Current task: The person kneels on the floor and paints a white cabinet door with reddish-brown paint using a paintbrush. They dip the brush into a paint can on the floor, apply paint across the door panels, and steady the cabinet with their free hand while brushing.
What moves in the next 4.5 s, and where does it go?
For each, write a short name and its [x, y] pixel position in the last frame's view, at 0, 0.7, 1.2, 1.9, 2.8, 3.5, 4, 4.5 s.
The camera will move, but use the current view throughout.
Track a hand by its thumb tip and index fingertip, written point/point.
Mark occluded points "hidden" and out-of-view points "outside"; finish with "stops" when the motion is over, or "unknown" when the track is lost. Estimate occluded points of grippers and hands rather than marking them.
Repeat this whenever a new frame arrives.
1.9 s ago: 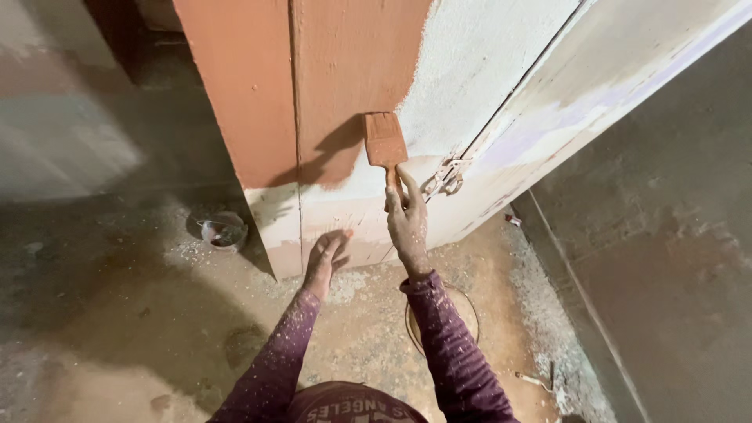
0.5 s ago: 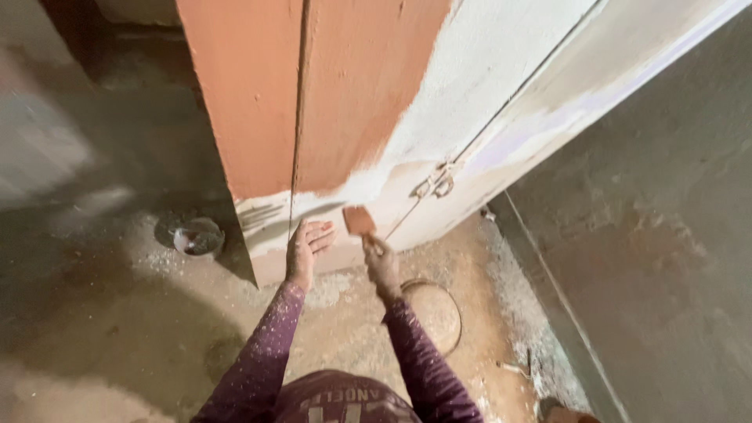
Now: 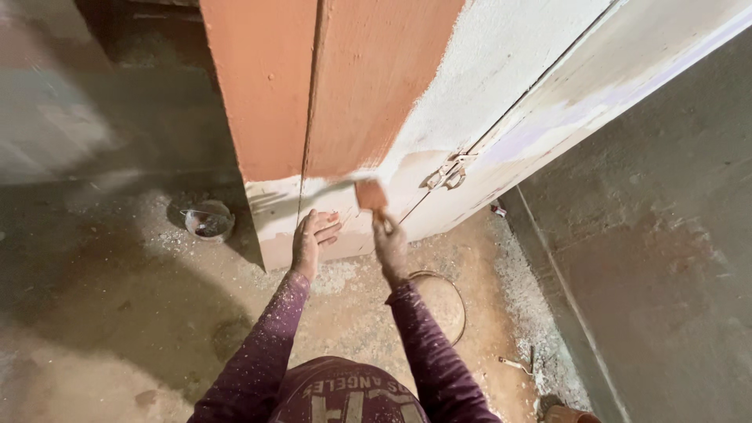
paintbrush with wooden handle: [376, 207] [375, 209] [377, 221] [380, 203] [386, 188] [356, 216] [365, 217] [371, 214]
left hand: [310, 212]/[328, 215] [307, 209]/[326, 211] [309, 208]/[328, 211] [315, 211]/[331, 214] [315, 215]/[330, 219] [305, 218]/[324, 218] [300, 214]/[316, 216] [293, 214]/[310, 218]
right hand: [374, 219]/[376, 210] [374, 215]/[378, 206] [377, 228]/[381, 223] [378, 211]/[383, 202] [386, 209]/[392, 200] [356, 217]/[360, 213] [362, 221]/[368, 212] [369, 219]/[376, 210]

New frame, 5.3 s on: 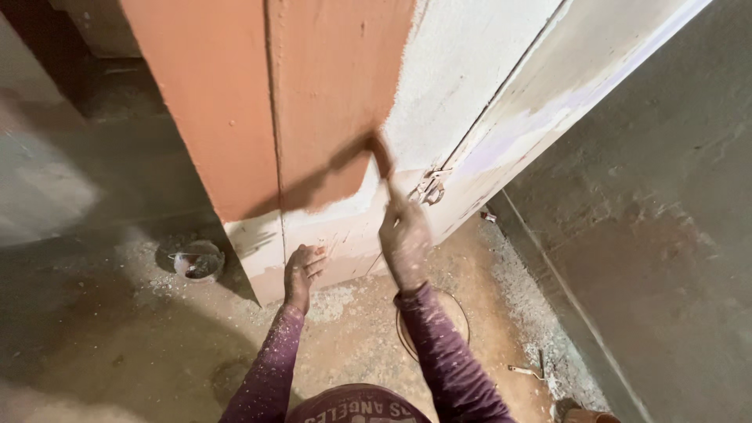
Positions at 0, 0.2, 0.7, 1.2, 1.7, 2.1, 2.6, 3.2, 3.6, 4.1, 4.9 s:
paintbrush with wooden handle: [387, 174] [409, 139] [411, 131] [399, 147] [360, 200] [396, 114] [475, 41] outside [384, 216] [394, 141] [329, 222]
left hand: [301, 245]/[315, 246] [307, 249]/[322, 250] [305, 251]/[318, 251] [302, 256]/[315, 255] [292, 245]/[311, 245] [289, 241]/[309, 240] [306, 234]/[327, 231] [318, 237]/[338, 235] [308, 241]/[328, 240] [298, 247]/[317, 245] [254, 229]/[276, 224]
right hand: [396, 201]/[395, 185] [413, 183]/[416, 168] [409, 174]/[414, 160] [404, 188]/[407, 168] [360, 214]/[364, 205] [396, 149]/[401, 125] [478, 89]/[484, 63] [499, 53]/[505, 21] [396, 211]/[387, 207] [422, 168]/[405, 151] [330, 227]/[335, 215]

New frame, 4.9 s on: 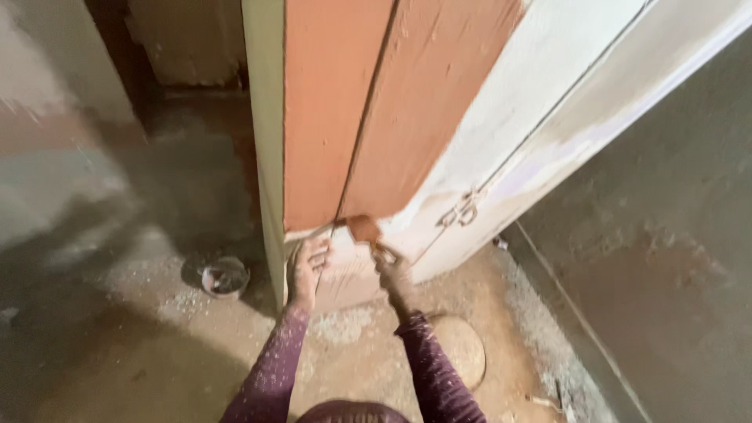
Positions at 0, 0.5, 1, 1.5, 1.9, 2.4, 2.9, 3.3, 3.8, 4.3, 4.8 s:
paintbrush with wooden handle: [371, 239] [364, 232] [336, 105] [354, 254] [406, 255] [389, 250] [378, 248] [306, 268] [267, 292] [275, 285] [303, 287]
left hand: [304, 242]/[321, 239] [304, 240]/[319, 240] [271, 240]/[282, 236] [278, 247]/[286, 248] [303, 262]/[309, 263] [290, 299]/[297, 298] [258, 287]/[271, 285] [238, 278]/[252, 277] [198, 272]/[213, 270] [190, 265]/[207, 262] [211, 269]/[222, 268]
right hand: [373, 243]/[376, 232] [363, 246]/[365, 232] [352, 166]/[360, 136] [354, 273]/[358, 261] [397, 277]/[401, 260] [392, 269]/[384, 263] [380, 259]/[369, 248] [325, 284]/[315, 277] [289, 305]/[291, 292] [289, 301]/[289, 280] [315, 298]/[314, 281]

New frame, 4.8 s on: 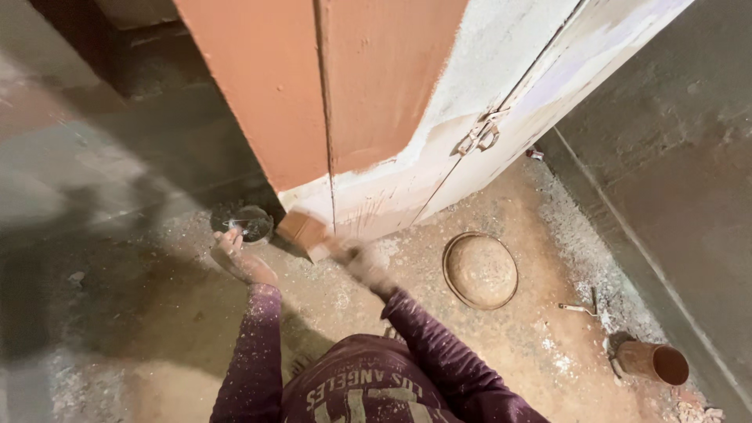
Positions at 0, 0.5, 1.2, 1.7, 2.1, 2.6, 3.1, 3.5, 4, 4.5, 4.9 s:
paintbrush with wooden handle: [316, 239] [411, 105] [403, 146] [502, 16] [443, 116] [429, 175] [428, 139] outside [402, 76] [426, 296] [497, 415]
left hand: [214, 234]/[228, 230] [240, 244]/[239, 235] [271, 230]/[271, 227] [292, 219]/[286, 219] [285, 209]/[283, 209] [302, 204]/[298, 205] [312, 212]/[313, 212] [307, 209]/[312, 208] [278, 211]/[283, 211] [279, 220]/[287, 219] [377, 247]/[383, 250]
right hand: [330, 249]/[327, 231] [417, 170]/[425, 145] [406, 177]/[413, 158] [490, 92]/[502, 79] [455, 139]/[455, 129] [441, 171]/[435, 162] [435, 165]/[439, 155] [508, 61]/[528, 9] [404, 134]/[410, 119] [417, 296]/[416, 286] [485, 385]/[488, 382]

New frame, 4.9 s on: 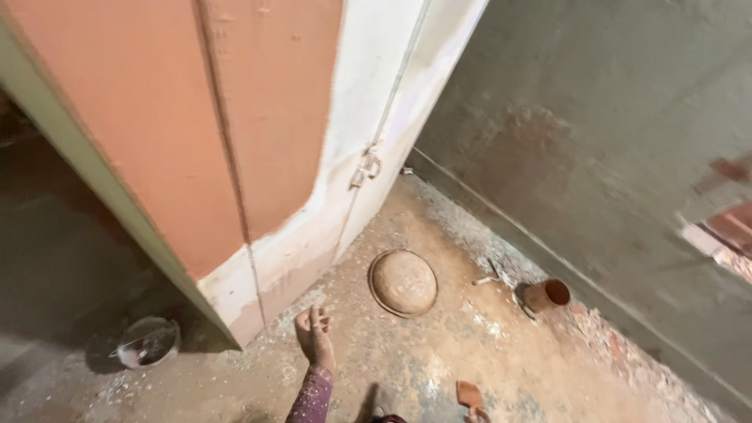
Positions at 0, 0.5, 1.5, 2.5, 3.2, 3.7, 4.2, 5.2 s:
paintbrush with wooden handle: [472, 403] [488, 417] outside [570, 335] [555, 312] [537, 315] [539, 312] [574, 311]
left hand: [311, 302]/[317, 304] [432, 313]/[424, 317] [579, 328]/[568, 330] [555, 318]/[550, 315] [532, 332]/[535, 315] [525, 338]/[522, 328] [535, 335]/[530, 325] [535, 335]/[534, 321]
right hand: [452, 383]/[453, 379] [484, 412]/[481, 418] [579, 419]/outside [572, 344]/[573, 346] [557, 319]/[559, 316] [538, 317]/[542, 317] [545, 314]/[544, 315] [591, 320]/[588, 325]

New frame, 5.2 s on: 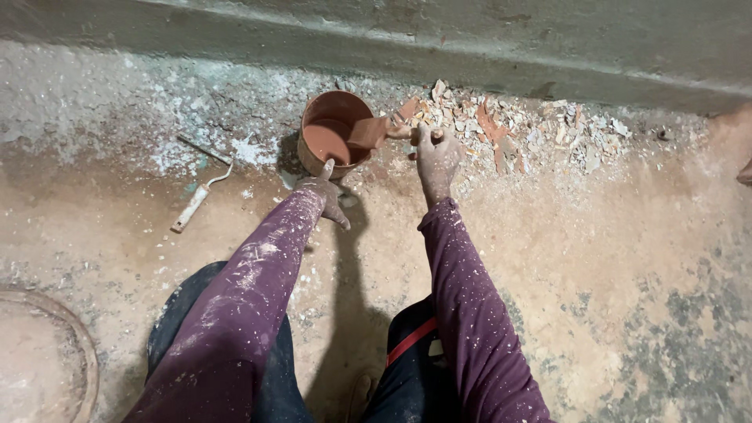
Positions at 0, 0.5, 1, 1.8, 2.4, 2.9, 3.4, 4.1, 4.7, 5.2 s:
paintbrush with wooden handle: [385, 129] [403, 111] [418, 116] [449, 246] outside hidden hidden hidden hidden hidden
reddish-brown paint can: [336, 133] [336, 133] [335, 130] [328, 120] hidden hidden hidden hidden hidden hidden
left hand: [345, 231]/[337, 190] [344, 229]/[338, 191] [350, 223]/[333, 193] [337, 293]/[312, 282] unknown
right hand: [424, 127]/[423, 139] [426, 123]/[426, 117] [444, 129]/[444, 122] [447, 299]/[436, 288] unknown

